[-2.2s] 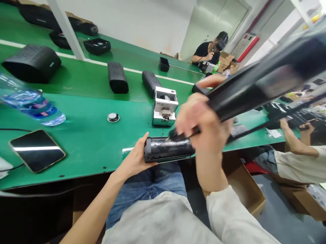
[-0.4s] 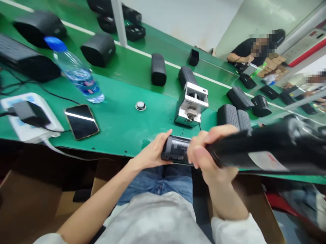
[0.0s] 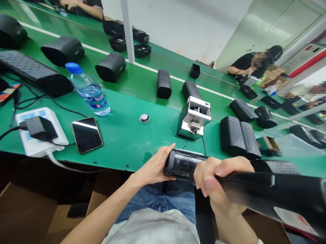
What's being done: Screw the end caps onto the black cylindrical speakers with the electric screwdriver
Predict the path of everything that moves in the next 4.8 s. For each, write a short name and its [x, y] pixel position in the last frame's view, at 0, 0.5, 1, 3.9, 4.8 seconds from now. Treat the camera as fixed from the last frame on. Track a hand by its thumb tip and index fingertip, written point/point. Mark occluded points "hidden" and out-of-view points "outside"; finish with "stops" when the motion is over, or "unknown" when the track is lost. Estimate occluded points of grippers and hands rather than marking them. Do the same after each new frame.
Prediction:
black electric screwdriver: [265, 193] [234, 185] outside [300, 194] [320, 176]
black cylindrical speaker: [187, 166] [182, 161] [189, 166] [191, 165] [193, 166]
left hand: [175, 178]/[176, 143] [173, 171]/[175, 144] [173, 173]/[175, 145] stops
right hand: [206, 174]/[220, 176] [182, 180]/[199, 170] [304, 183]/[268, 149] [260, 178]/[280, 180] [321, 145]/outside

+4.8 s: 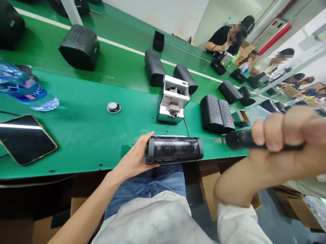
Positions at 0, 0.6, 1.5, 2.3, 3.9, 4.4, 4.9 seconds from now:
black electric screwdriver: [278, 137] [225, 52] outside [286, 159] hidden [209, 147] [212, 148]
black cylindrical speaker: [174, 150] [173, 150] [171, 149] [169, 151] [156, 66] stops
black cylindrical speaker: [185, 78] [185, 78] [185, 78] [185, 78] [185, 78] [212, 81] [236, 65]
left hand: [157, 162]/[154, 132] [156, 162]/[153, 132] [156, 161]/[150, 130] [153, 159]/[149, 134] [159, 66]/[137, 56] [204, 80]/[198, 81] [223, 62]/[217, 68]
right hand: [282, 106]/[303, 121] [201, 50]/[200, 60] [309, 146]/outside [241, 148]/[251, 150] unknown

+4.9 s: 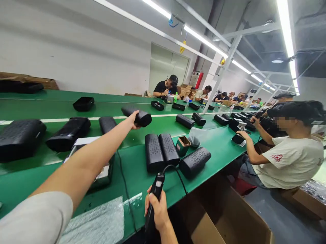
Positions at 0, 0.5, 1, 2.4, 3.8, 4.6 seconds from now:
black electric screwdriver: [154, 200] [164, 217] hidden outside [22, 144] [15, 155]
black cylindrical speaker: [137, 116] [98, 184] [107, 225] [112, 230] stops
left hand: [143, 111]/[143, 115] [55, 243]/[60, 195] outside/[55, 238] outside/[38, 227] outside/[43, 230] outside/[43, 230]
right hand: [151, 193]/[149, 192] [159, 221]/[158, 211] unknown

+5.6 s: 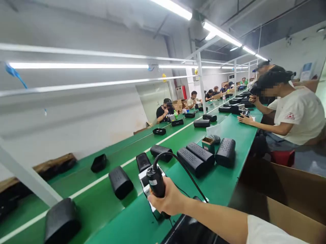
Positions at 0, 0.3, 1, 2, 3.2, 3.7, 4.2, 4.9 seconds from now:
black electric screwdriver: [157, 186] [155, 184] [151, 156] [166, 158] [165, 177] [148, 158] [163, 156] [189, 150]
black cylindrical speaker: outside outside [187, 239] [186, 239] [185, 237] [185, 239] [185, 238] [185, 241]
right hand: [143, 206]/[153, 194] [141, 205]/[151, 194] [140, 164]/[146, 161] [154, 167]/[162, 162] [157, 189]/[163, 180] [139, 168]/[143, 164] [151, 166]/[157, 161] [178, 154]/[185, 150]

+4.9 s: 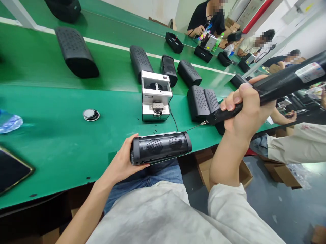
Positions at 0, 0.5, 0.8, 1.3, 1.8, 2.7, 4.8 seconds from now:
black electric screwdriver: [267, 89] [263, 92] [238, 57] [191, 38] [238, 52] [230, 99] hidden
left hand: [148, 161]/[139, 135] [148, 161]/[139, 135] [147, 162]/[139, 135] [147, 163]/[139, 135] [148, 161]/[139, 135] [148, 163]/[139, 136] [152, 168]/[137, 132]
right hand: [242, 80]/[251, 84] [262, 71]/[268, 76] [225, 27]/[234, 36] [158, 38]/[171, 47] [202, 53]/[216, 53] [201, 102]/[212, 99] unknown

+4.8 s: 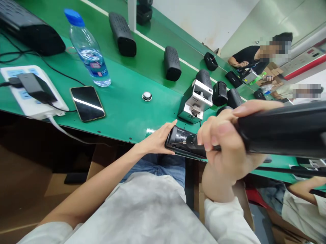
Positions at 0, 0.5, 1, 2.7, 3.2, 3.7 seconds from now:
black electric screwdriver: hidden [225, 134] [309, 102] [263, 145] [271, 128] [277, 113]
black cylindrical speaker: [186, 143] [175, 140] [187, 142] [187, 142] [187, 142] [190, 142]

